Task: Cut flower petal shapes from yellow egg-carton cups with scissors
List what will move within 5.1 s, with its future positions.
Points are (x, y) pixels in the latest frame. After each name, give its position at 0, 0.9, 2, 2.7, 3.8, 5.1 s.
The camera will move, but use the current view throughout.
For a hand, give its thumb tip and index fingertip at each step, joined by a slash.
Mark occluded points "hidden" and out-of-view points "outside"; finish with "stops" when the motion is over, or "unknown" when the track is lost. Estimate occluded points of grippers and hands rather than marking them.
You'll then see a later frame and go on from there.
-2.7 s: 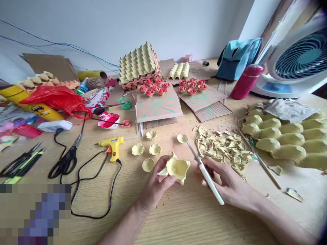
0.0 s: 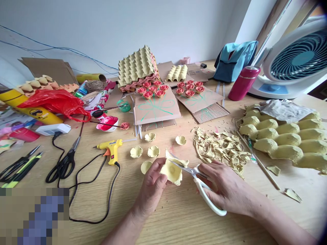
yellow egg-carton cup: (173, 171) (173, 176) (176, 180) (173, 177) (171, 166) (176, 172)
left hand: (166, 174)/(170, 164) (166, 177)/(172, 166) (171, 181)/(177, 169) (167, 172)/(171, 171) (176, 174)/(170, 165) (173, 178)/(176, 166)
right hand: (198, 185)/(205, 187) (197, 190)/(210, 193) (198, 188)/(208, 189) (196, 188)/(206, 191) (197, 187)/(206, 196) (201, 190)/(211, 191)

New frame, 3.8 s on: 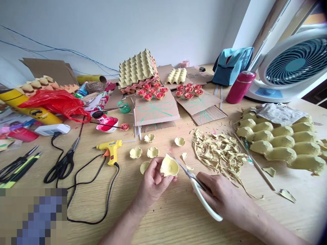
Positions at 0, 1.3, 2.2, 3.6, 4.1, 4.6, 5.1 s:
white-handled scissors: (196, 183) (203, 181) (201, 183) (198, 183) (198, 182) (200, 183) (201, 184)
yellow egg-carton cup: (170, 167) (174, 172) (175, 176) (170, 168) (172, 170) (172, 176) (169, 179)
left hand: (174, 174)/(169, 165) (172, 178)/(174, 166) (171, 179)/(175, 166) (166, 176)/(168, 166) (169, 177)/(171, 169) (166, 183)/(170, 171) (160, 180)/(168, 170)
right hand: (195, 188)/(204, 196) (199, 190)/(208, 191) (199, 192)/(212, 194) (197, 188)/(205, 194) (196, 188)/(204, 192) (199, 192)/(210, 193) (199, 191)/(212, 194)

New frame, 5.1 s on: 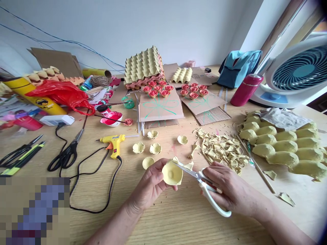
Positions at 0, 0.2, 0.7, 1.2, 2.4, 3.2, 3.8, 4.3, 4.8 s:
white-handled scissors: (202, 181) (202, 179) (200, 180) (201, 183) (199, 187) (197, 188) (202, 176) (216, 183) (233, 192)
yellow egg-carton cup: (173, 174) (174, 170) (180, 177) (174, 177) (173, 181) (177, 187) (172, 179) (173, 190) (179, 186)
left hand: (164, 173)/(172, 165) (166, 171)/(173, 165) (177, 178)/(182, 170) (168, 170)/(177, 169) (167, 169)/(176, 178) (173, 175)/(179, 187) (166, 169)/(179, 175) (165, 179)/(182, 185) (171, 185)/(182, 177)
right hand: (201, 188)/(212, 192) (201, 185)/(210, 189) (199, 186)/(206, 187) (200, 191)/(213, 194) (198, 195)/(209, 198) (196, 198)/(205, 197) (196, 182)/(198, 192) unknown

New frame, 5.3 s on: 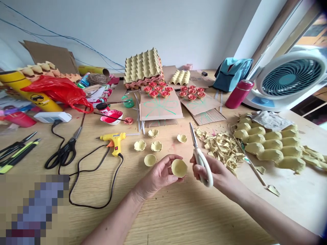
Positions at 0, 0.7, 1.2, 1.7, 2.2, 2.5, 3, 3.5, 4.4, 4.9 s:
white-handled scissors: (200, 157) (199, 165) (199, 161) (206, 153) (210, 153) (208, 153) (194, 153) (197, 161) (197, 156) (196, 156)
yellow egg-carton cup: (179, 168) (187, 176) (186, 173) (181, 166) (182, 167) (182, 166) (178, 166) (175, 170) (178, 165) (182, 171)
left hand: (181, 178)/(182, 161) (187, 186)/(190, 168) (186, 181)/(188, 166) (177, 174)/(183, 159) (178, 173)/(182, 169) (178, 173)/(183, 176) (175, 166)/(174, 170) (173, 165)/(168, 174) (172, 163)/(174, 165) (180, 178)/(185, 180)
right hand: (194, 166)/(192, 167) (192, 177)/(192, 169) (192, 172)/(192, 166) (197, 161)/(197, 157) (203, 157)/(200, 156) (200, 160)/(201, 158) (201, 160)/(200, 159) (197, 166)/(203, 171) (190, 168)/(188, 161) (187, 168)/(191, 164)

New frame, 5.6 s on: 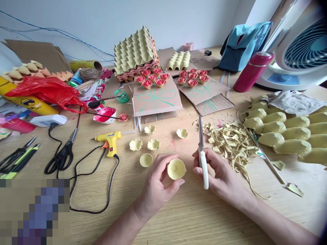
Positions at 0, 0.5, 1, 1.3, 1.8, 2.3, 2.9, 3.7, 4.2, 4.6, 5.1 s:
white-handled scissors: (203, 157) (191, 176) (187, 178) (187, 179) (188, 181) (190, 180) (189, 178) (194, 176) (193, 173) (196, 174) (196, 172)
yellow egg-carton cup: (176, 169) (161, 164) (163, 172) (164, 173) (164, 175) (163, 174) (167, 172) (167, 168) (172, 170) (171, 170) (167, 165)
left hand: (183, 179)/(178, 156) (173, 170)/(156, 156) (179, 175)/(157, 164) (181, 176)/(158, 166) (182, 180)/(158, 167) (180, 183)/(159, 165) (181, 182)/(164, 163) (175, 178)/(162, 160) (180, 181)/(168, 163) (178, 181)/(168, 162) (166, 170)/(163, 158)
right hand: (193, 167)/(197, 166) (191, 188)/(196, 182) (188, 191)/(192, 184) (185, 193)/(190, 184) (187, 194)/(197, 191) (188, 191)/(202, 192) (189, 186)/(195, 183) (194, 184)/(206, 188) (193, 182)/(200, 179) (196, 183)/(205, 183) (196, 180)/(207, 182)

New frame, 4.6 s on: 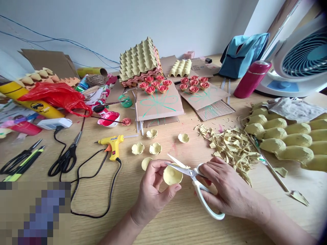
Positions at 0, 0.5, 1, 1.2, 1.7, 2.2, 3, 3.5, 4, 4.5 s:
yellow egg-carton cup: (173, 175) (169, 169) (175, 172) (174, 172) (169, 169) (175, 174) (170, 167) (176, 171) (173, 170) (170, 167)
left hand: (180, 186)/(169, 166) (168, 174)/(165, 162) (176, 180)/(171, 168) (173, 178)/(170, 167) (162, 168)/(165, 163) (168, 171)/(171, 168) (175, 176)/(168, 159) (179, 181)/(174, 167) (171, 175)/(175, 163) (165, 168)/(171, 158)
right hand: (198, 188)/(207, 188) (197, 185)/(208, 188) (197, 184)/(205, 184) (197, 185)/(208, 186) (198, 185)/(208, 188) (197, 185)/(204, 186) (198, 182)/(208, 187) (198, 183)/(205, 184) (199, 184)/(208, 189) (200, 180)/(209, 185)

